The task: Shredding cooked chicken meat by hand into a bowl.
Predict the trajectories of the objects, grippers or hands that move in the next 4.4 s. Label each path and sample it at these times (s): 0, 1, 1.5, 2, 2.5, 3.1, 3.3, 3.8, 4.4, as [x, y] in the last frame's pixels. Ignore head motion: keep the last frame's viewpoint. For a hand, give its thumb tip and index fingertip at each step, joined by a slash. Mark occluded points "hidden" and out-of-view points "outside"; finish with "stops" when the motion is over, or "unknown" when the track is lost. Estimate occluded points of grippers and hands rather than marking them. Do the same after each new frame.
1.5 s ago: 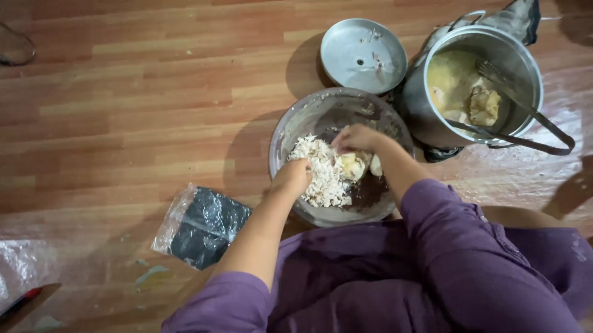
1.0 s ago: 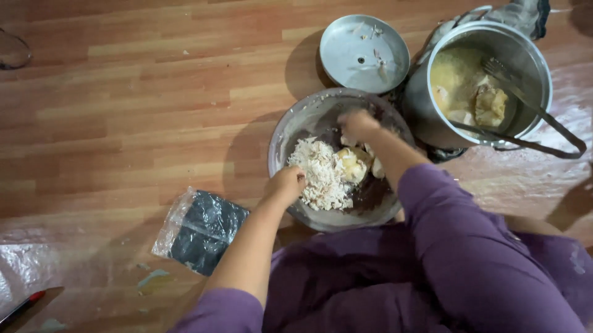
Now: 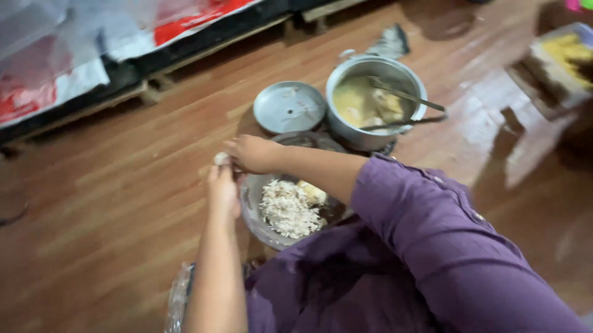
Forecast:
piece of cooked white chicken meat: [221, 159] [246, 168] [241, 172] [247, 166] [248, 170] [237, 176] stops
left hand: [227, 157]/[231, 154] [243, 168]/[244, 164] [236, 178]/[233, 176] [246, 171]/[243, 169] stops
right hand: [232, 159]/[236, 158] [249, 174]/[254, 163] [250, 157]/[249, 146] [251, 168]/[248, 152] [254, 167]/[257, 159] [248, 165]/[245, 160] [253, 154]/[251, 151] [246, 167]/[244, 165] [249, 171]/[243, 170]

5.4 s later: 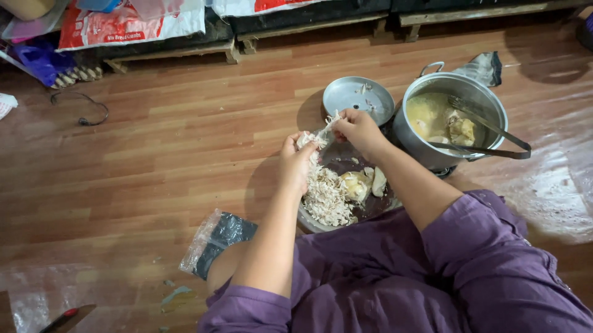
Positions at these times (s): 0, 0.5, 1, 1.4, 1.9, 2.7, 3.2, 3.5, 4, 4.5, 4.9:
right hand: [336, 127]/[333, 128] [325, 135]/[320, 130] [329, 133]/[323, 128] [322, 143]/[317, 139] [327, 130]/[326, 135] [319, 140]/[315, 142] [322, 134]/[322, 135] [317, 141]/[316, 138] [323, 133]/[324, 137] [325, 130]/[325, 131] [322, 135]/[321, 132]

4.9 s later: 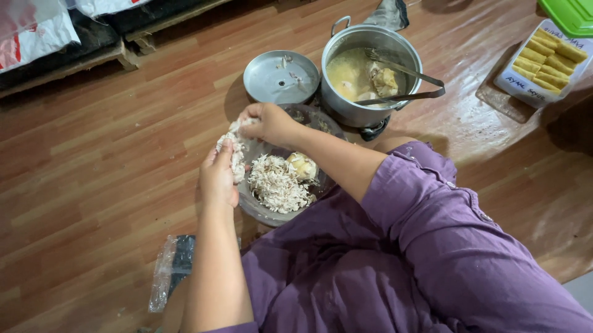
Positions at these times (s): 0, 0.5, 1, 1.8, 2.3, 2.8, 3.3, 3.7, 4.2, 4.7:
piece of cooked white chicken meat: [233, 147] [234, 148] [236, 141] stops
left hand: [229, 140]/[230, 139] [233, 145]/[231, 139] [237, 142]/[233, 138] [236, 144]/[227, 137] [234, 144]/[224, 134] [229, 143]/[217, 138] [229, 143]/[217, 139] [230, 142]/[224, 134] [231, 139]/[234, 134] [231, 144]/[225, 136]
right hand: [241, 133]/[239, 130] [241, 130]/[242, 130] [243, 132]/[240, 131] [246, 134]/[239, 131] [239, 132]/[238, 137] [246, 117]/[245, 120] [240, 133]/[237, 133] [238, 139]/[234, 135] [242, 144]/[240, 145] [237, 138]/[233, 138]

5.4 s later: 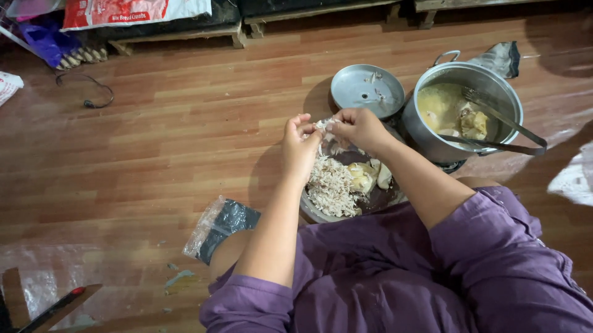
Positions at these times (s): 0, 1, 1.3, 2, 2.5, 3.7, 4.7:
piece of cooked white chicken meat: [326, 129] [328, 128] [326, 129] [330, 126] [309, 144] [321, 125] [321, 134]
left hand: [321, 132]/[308, 118] [322, 134]/[307, 119] [321, 132]/[305, 119] [317, 129]/[297, 117] [299, 128]/[292, 131] [333, 129]/[323, 117] [327, 131]/[323, 125]
right hand: [331, 127]/[331, 128] [337, 122]/[333, 125] [333, 129]/[326, 129] [343, 111]/[337, 116] [330, 134]/[328, 133] [329, 129]/[333, 123] [332, 138]/[329, 127]

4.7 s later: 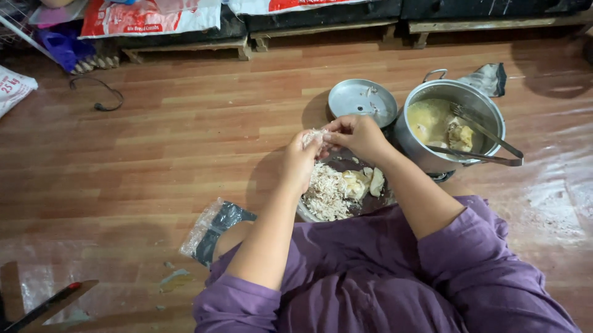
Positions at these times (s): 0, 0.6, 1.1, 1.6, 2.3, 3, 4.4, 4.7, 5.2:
piece of cooked white chicken meat: [314, 138] [319, 138] [311, 142] [298, 144] [285, 144] [297, 140] [315, 136] stops
left hand: [320, 135]/[317, 130] [319, 143]/[320, 136] [315, 141]/[314, 136] [301, 140]/[298, 137] [286, 144]/[279, 138] [299, 142]/[290, 134] [321, 140]/[317, 132] [321, 141]/[315, 133] [318, 139]/[309, 129]
right hand: [324, 141]/[322, 132] [336, 130]/[332, 131] [327, 137]/[323, 138] [327, 188]/[327, 185] [335, 165]/[336, 164] [326, 100]/[324, 98] [326, 138]/[324, 136] [330, 137]/[328, 136] [333, 129]/[332, 132]

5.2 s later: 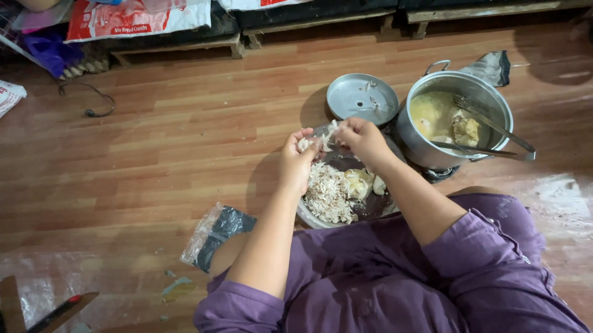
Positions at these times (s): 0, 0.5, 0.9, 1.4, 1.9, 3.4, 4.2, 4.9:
right hand: [336, 131]/[334, 134] [321, 148]/[318, 140] [327, 147]/[326, 141] [334, 138]/[335, 131] [321, 148]/[321, 140] [326, 143]/[325, 141] [328, 141]/[329, 137] [321, 147]/[318, 139]

